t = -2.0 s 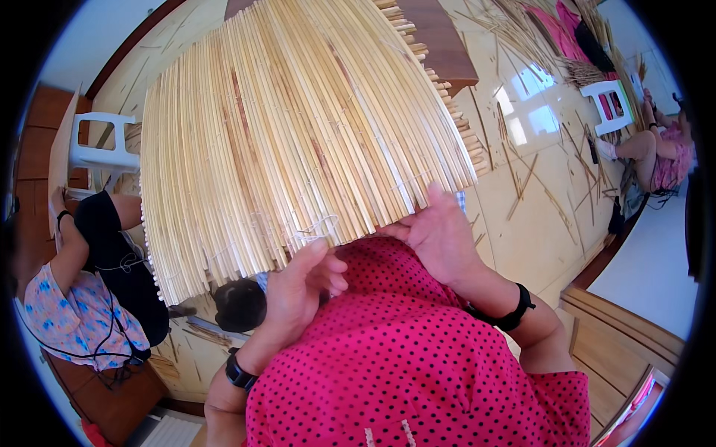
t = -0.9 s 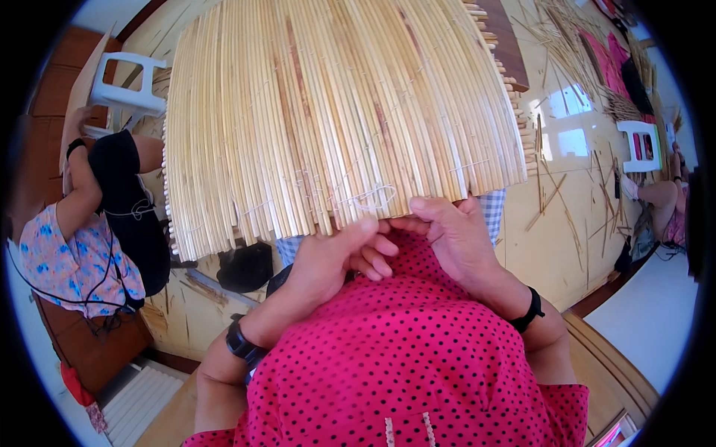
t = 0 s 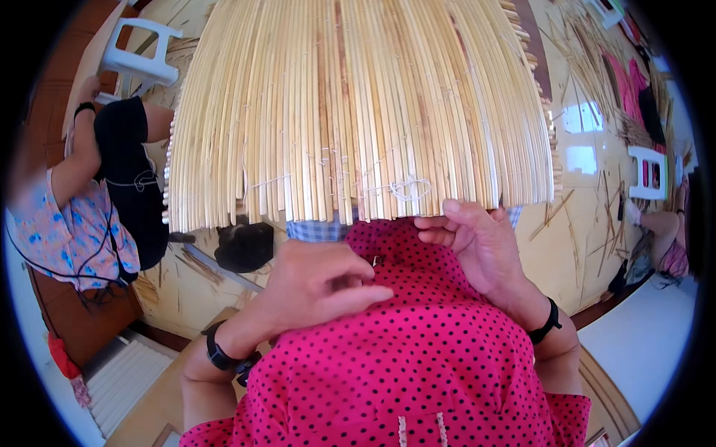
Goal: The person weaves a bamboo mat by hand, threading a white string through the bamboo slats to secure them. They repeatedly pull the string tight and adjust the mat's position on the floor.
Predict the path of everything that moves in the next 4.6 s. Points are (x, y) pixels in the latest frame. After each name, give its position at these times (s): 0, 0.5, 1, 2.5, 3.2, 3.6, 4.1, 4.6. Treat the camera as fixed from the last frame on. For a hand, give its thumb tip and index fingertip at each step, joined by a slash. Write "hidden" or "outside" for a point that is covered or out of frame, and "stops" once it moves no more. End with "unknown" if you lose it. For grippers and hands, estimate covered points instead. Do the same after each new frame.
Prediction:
bamboo slat mat: (360, 112) (330, 112) (303, 108) (169, 20) (178, 25) (177, 42) (174, 43) outside
white string with needle: (409, 190) (409, 190) (344, 190) hidden outside outside outside outside
left hand: (377, 291)/(360, 279) (362, 228)/(378, 216) (345, 215)/(352, 204) unknown
right hand: (451, 202)/(438, 206) (446, 213)/(427, 230) (389, 191)/(388, 180) outside outside outside outside unknown

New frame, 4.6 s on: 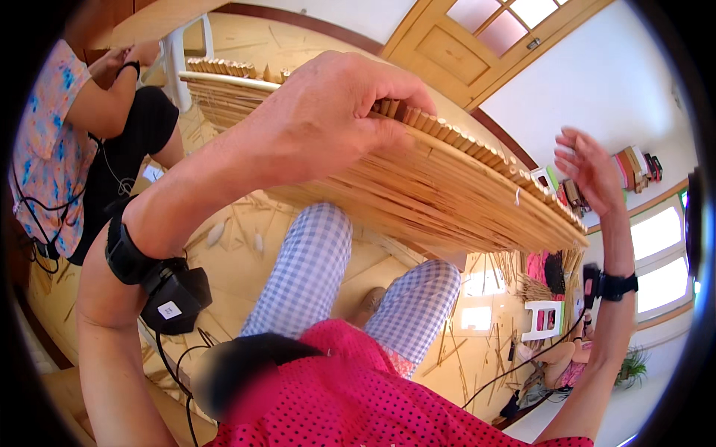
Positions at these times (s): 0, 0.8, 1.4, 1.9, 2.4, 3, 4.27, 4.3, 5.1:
bamboo slat mat: (408, 179) (441, 219) (404, 338) (408, 305) (408, 297) (408, 284) (433, 201) (450, 200) (509, 214)
white string with needle: (449, 181) (463, 176) (413, 301) (444, 273) (466, 264) (474, 258) hidden hidden hidden
left hand: (395, 133)/(413, 110) (401, 172)/(430, 152) (368, 318)/(390, 309) (390, 280)/(421, 272) (401, 273)/(432, 258) (417, 264)/(451, 254) (513, 162)/(516, 147) (513, 157)/(516, 143) (546, 165)/(558, 157)
right hand: (580, 138)/(564, 130) (585, 204)/(564, 187) (429, 307)/(425, 292) (440, 275)/(443, 275) (470, 255)/(467, 249) (467, 254)/(468, 252) (504, 174)/(497, 178) (503, 171)/(496, 175) (550, 196)/(534, 174)

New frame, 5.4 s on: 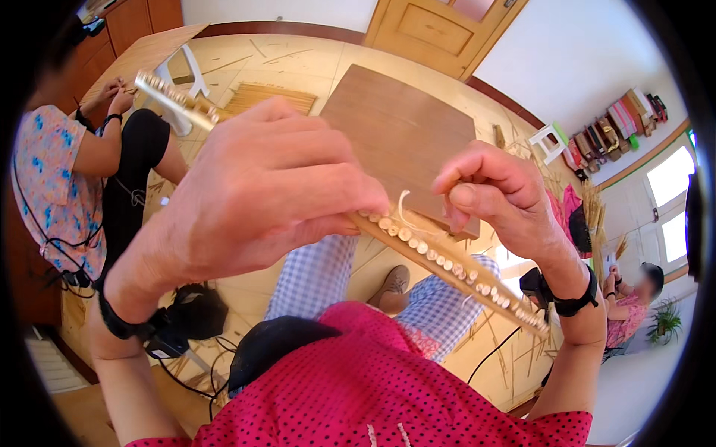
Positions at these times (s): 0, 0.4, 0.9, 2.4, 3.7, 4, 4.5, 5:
bamboo slat mat: (392, 232) (394, 261) (385, 259) (364, 234) (369, 232) (375, 222) (375, 132) (390, 116)
white string with needle: (405, 209) (393, 242) (387, 244) (381, 273) (365, 287) (372, 263) (381, 150) (366, 145)
left hand: (351, 232)/(371, 203) (349, 265)/(364, 243) (350, 259)/(360, 231) (347, 302)/(367, 285) (342, 291)/(359, 283) (342, 272)/(364, 258) (331, 130)/(329, 101) (336, 125)/(336, 99)
right hand: (457, 197)/(438, 183) (415, 232)/(401, 225) (402, 231)/(394, 227) (367, 316)/(361, 295) (425, 275)/(403, 261) (424, 257)/(413, 256) (432, 144)/(425, 145) (379, 146)/(380, 148)

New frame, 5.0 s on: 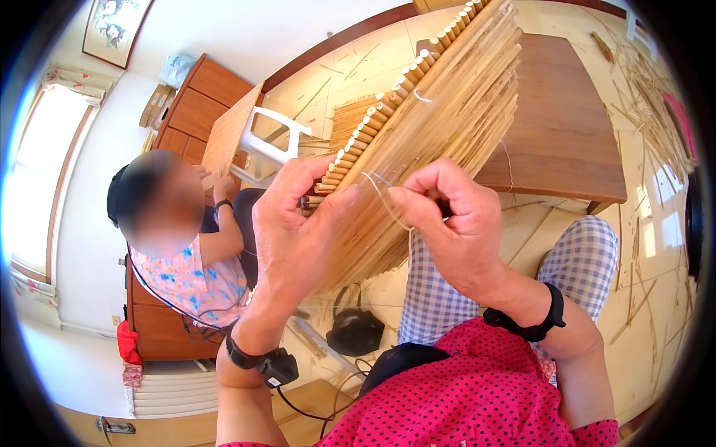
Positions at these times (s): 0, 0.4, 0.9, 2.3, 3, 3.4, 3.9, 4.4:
bamboo slat mat: (414, 140) (428, 131) (428, 135) (485, 252) (466, 259) (471, 258) (476, 253) (477, 251)
white string with needle: (387, 203) (387, 202) (385, 206) (484, 353) (485, 317) (500, 353) stops
left hand: (350, 193)/(339, 162) (352, 187)/(338, 154) (354, 189)/(340, 158) (456, 351)/(465, 335) (461, 354)/(470, 342) (468, 353)/(469, 335) (448, 347)/(463, 331) (448, 343)/(459, 332)
right hand: (404, 195)/(407, 197) (394, 198)/(388, 179) (393, 204)/(385, 183) (480, 327)/(472, 328) (489, 349)/(470, 353) (497, 321)/(472, 322) (479, 294)/(461, 305) (483, 293)/(465, 306)

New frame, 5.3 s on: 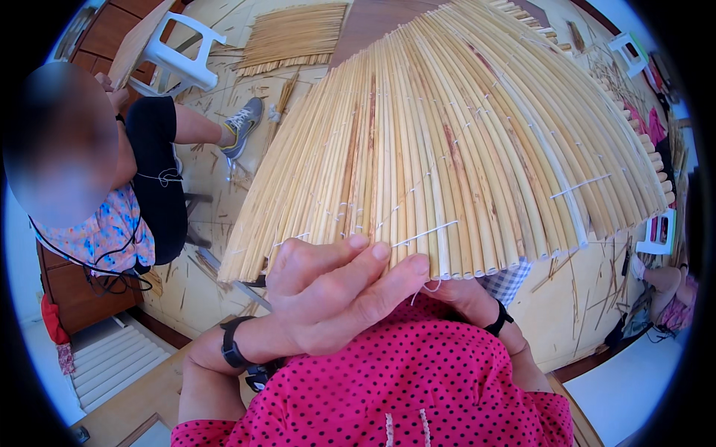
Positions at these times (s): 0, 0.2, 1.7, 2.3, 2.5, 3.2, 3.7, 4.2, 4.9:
bamboo slat mat: (431, 154) (431, 153) (375, 172) (375, 172) (376, 167) (373, 177) (368, 171) (366, 166) (337, 154)
white string with needle: (425, 291) (428, 289) (407, 255) (429, 252) (428, 240) (416, 252) (413, 247) (409, 245) (411, 205)
left hand: (381, 283)/(416, 263) (382, 285)/(417, 263) (387, 274)/(407, 271) (379, 274)/(399, 268) (386, 272)/(401, 265) (379, 272)/(394, 264) (374, 267)/(391, 262) (366, 273)/(390, 261) (329, 231)/(346, 216)
right hand: (425, 242)/(406, 249) (418, 254)/(404, 256) (423, 264)/(429, 260) (476, 213)/(470, 218) (476, 193)/(469, 199) (445, 262)/(445, 252) (451, 247)/(436, 242) (454, 242)/(445, 237) (426, 204)/(414, 195)

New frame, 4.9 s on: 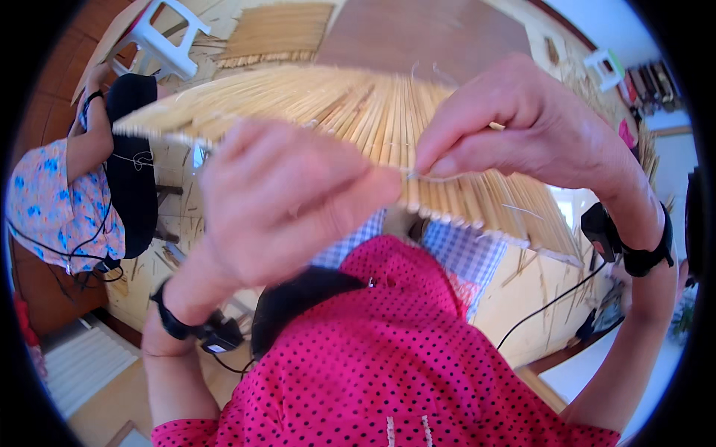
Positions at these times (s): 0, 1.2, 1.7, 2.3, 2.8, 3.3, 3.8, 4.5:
bamboo slat mat: (364, 129) outside outside outside outside outside outside (380, 139)
white string with needle: (431, 178) hidden hidden hidden hidden hidden hidden (467, 179)
right hand: (445, 176)/(433, 170) outside outside outside outside outside outside (646, 92)/(630, 79)

